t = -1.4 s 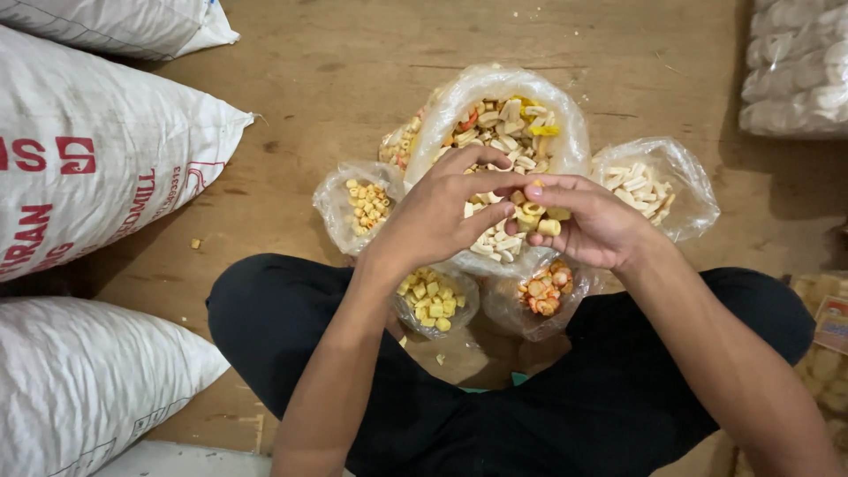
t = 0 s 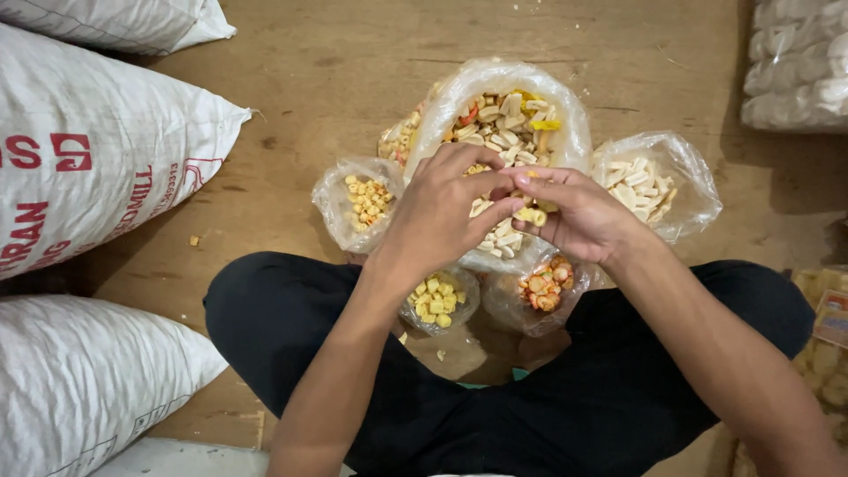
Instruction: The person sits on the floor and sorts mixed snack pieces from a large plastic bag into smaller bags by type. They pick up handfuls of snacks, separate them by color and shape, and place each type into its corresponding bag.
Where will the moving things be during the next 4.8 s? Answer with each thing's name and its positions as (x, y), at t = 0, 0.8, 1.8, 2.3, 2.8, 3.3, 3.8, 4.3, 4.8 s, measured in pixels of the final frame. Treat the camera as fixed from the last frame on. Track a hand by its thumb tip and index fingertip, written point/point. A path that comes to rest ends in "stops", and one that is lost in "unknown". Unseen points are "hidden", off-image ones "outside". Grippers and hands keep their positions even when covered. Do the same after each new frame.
handful of yellow snack pieces: (533, 208) (534, 207) (529, 194) (530, 181) (512, 200) (517, 204) (522, 198) (513, 207) (499, 224)
left hand: (517, 207)/(510, 194) (420, 164)/(407, 175) (534, 216)/(531, 200) (432, 209)/(423, 191) (496, 226)/(489, 204) (496, 217)/(486, 214) (443, 261)/(441, 257) (505, 232)/(489, 211) (438, 292)/(436, 274)
right hand: (524, 184)/(498, 181) (527, 180)/(497, 179) (518, 168)/(505, 169) (530, 165)/(516, 162) (507, 182)/(488, 183) (506, 186)/(490, 187) (517, 183)/(493, 183) (511, 196)/(490, 198) (482, 235)/(470, 229)

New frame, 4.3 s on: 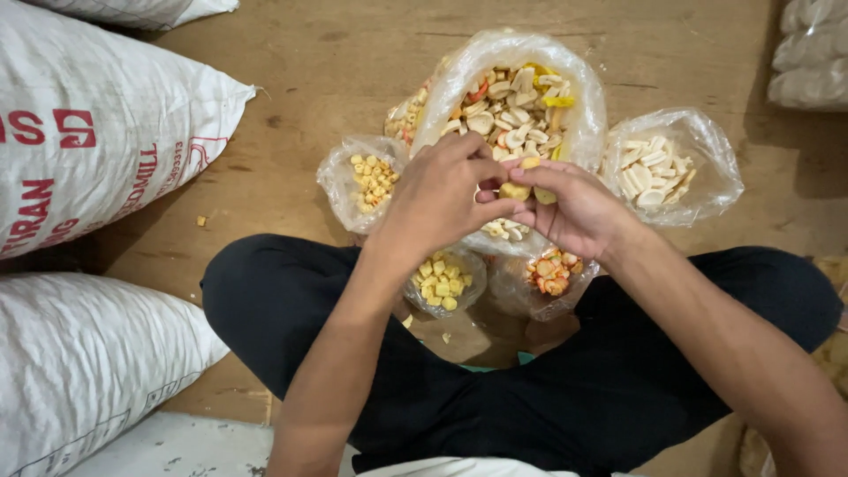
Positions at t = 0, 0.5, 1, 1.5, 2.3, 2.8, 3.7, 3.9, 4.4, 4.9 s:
handful of yellow snack pieces: (525, 187) (509, 204) (491, 242) (487, 245) (429, 245) hidden hidden hidden hidden hidden
left hand: (516, 212)/(500, 190) (446, 274)/(444, 256) (462, 263)/(488, 233) (432, 234)/(437, 218) (429, 265)/(436, 239) (410, 251)/(400, 241) (404, 256)/(395, 249) (410, 261)/(379, 251) (412, 259)/(390, 251) (439, 237)/(427, 226)
right hand: (523, 175)/(501, 177) (492, 216)/(479, 210) (472, 254)/(482, 268) (462, 251)/(458, 259) (430, 245)/(439, 204) (460, 292)/(457, 283) (467, 288)/(480, 284) (461, 278)/(473, 282) (483, 283)/(493, 291) (500, 247)/(487, 228)

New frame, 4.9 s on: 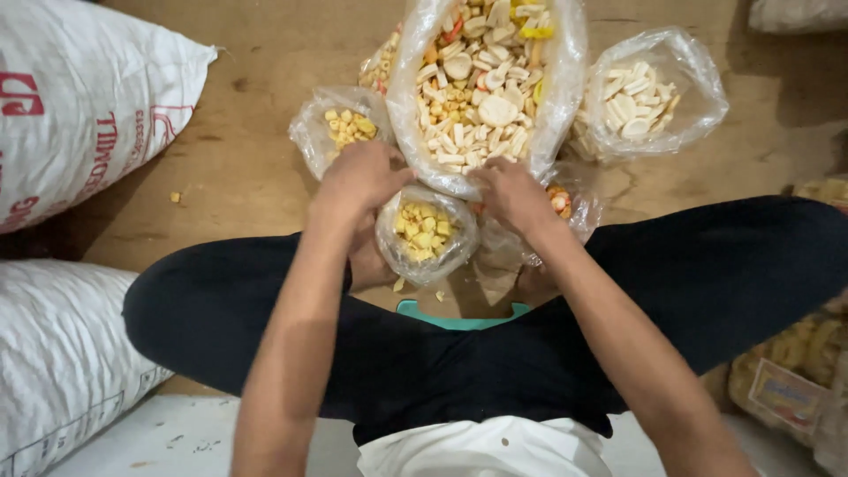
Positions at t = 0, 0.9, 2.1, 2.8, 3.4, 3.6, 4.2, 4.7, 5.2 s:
handful of yellow and orange snack pieces: hidden hidden hidden hidden hidden hidden hidden (488, 47) (532, 23)
pale yellow snack piece: hidden hidden hidden hidden hidden hidden hidden (480, 61) (512, 27)
left hand: (421, 183)/(407, 176) (424, 73)/(421, 66) (362, 102)/(347, 87) (356, 100)/(349, 87) (355, 94)/(353, 83) (353, 97)/(351, 86) (366, 95)/(360, 79) (467, 72)/(463, 29) (521, 85)/(514, 82)
right hand: (485, 195)/(470, 177) (427, 49)/(418, 28) (421, 128)/(411, 98) (428, 127)/(427, 119) (436, 118)/(439, 116) (437, 118)/(437, 116) (431, 116)/(430, 109) (484, 45)/(485, 28) (530, 9)/outside

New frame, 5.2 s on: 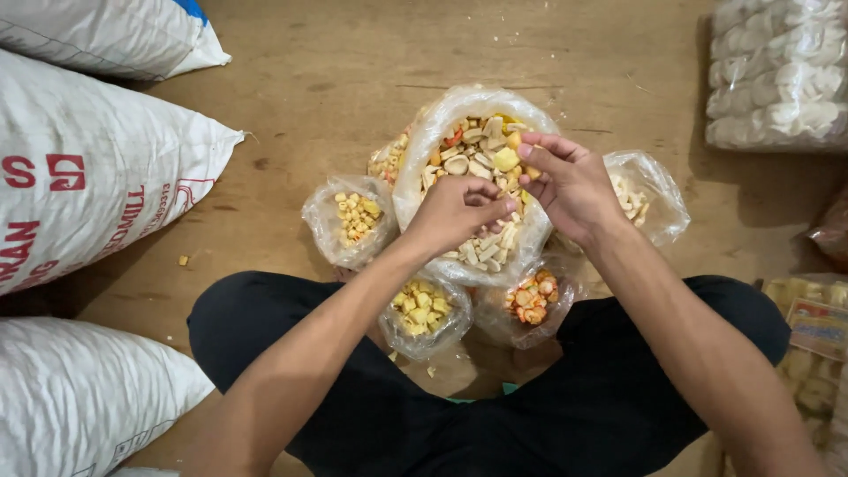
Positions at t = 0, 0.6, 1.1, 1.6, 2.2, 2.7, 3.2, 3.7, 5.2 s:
handful of yellow and orange snack pieces: (521, 158) (545, 151) (528, 164) (544, 165) (499, 217) (508, 219) (510, 209) (510, 206) (497, 197)
pale yellow snack piece: (505, 159) (531, 150) (512, 168) (484, 272) hidden hidden hidden hidden hidden
left hand: (512, 207)/(506, 200) (528, 233)/(512, 193) (524, 180)/(508, 160) (486, 288)/(484, 267) (484, 216)/(497, 190) (366, 203)/(362, 183) (493, 215)/(499, 200) (426, 219)/(430, 198) (386, 216)/(371, 205)
right hand: (520, 149)/(523, 138) (545, 140)/(545, 131) (529, 159)/(526, 150) (550, 154)/(548, 146) (492, 215)/(487, 204) (502, 204)/(492, 191) (509, 192)/(496, 182) (506, 189)/(496, 180) (502, 195)/(484, 181)

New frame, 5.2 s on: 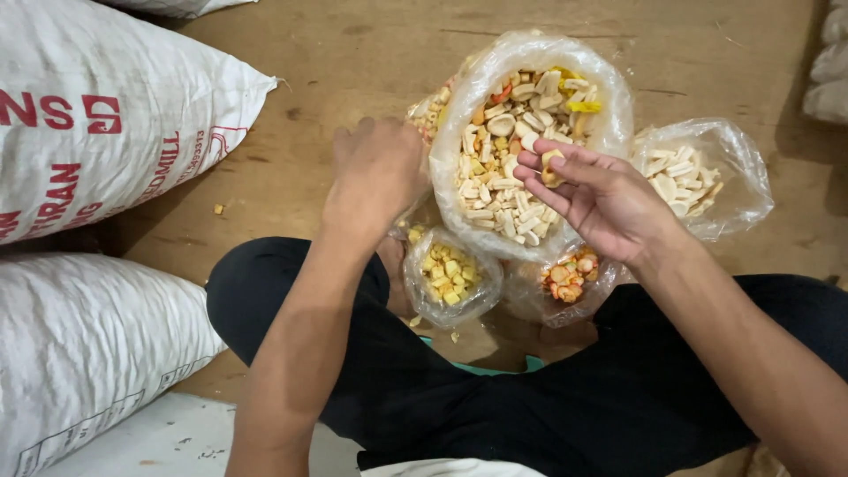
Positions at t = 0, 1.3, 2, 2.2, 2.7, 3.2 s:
handful of yellow and orange snack pieces: (551, 166) (525, 189) hidden hidden hidden hidden
left hand: (422, 178)/(407, 165) (503, 211)/(509, 178) (534, 204)/(531, 185) (539, 207)/(530, 186) (440, 211)/(429, 190) (412, 165)/(416, 161)
right hand: (558, 164)/(537, 146) (535, 181)/(520, 148) (534, 179)/(521, 150) (536, 184)/(524, 144) (504, 197)/(493, 176) (497, 208)/(500, 222)

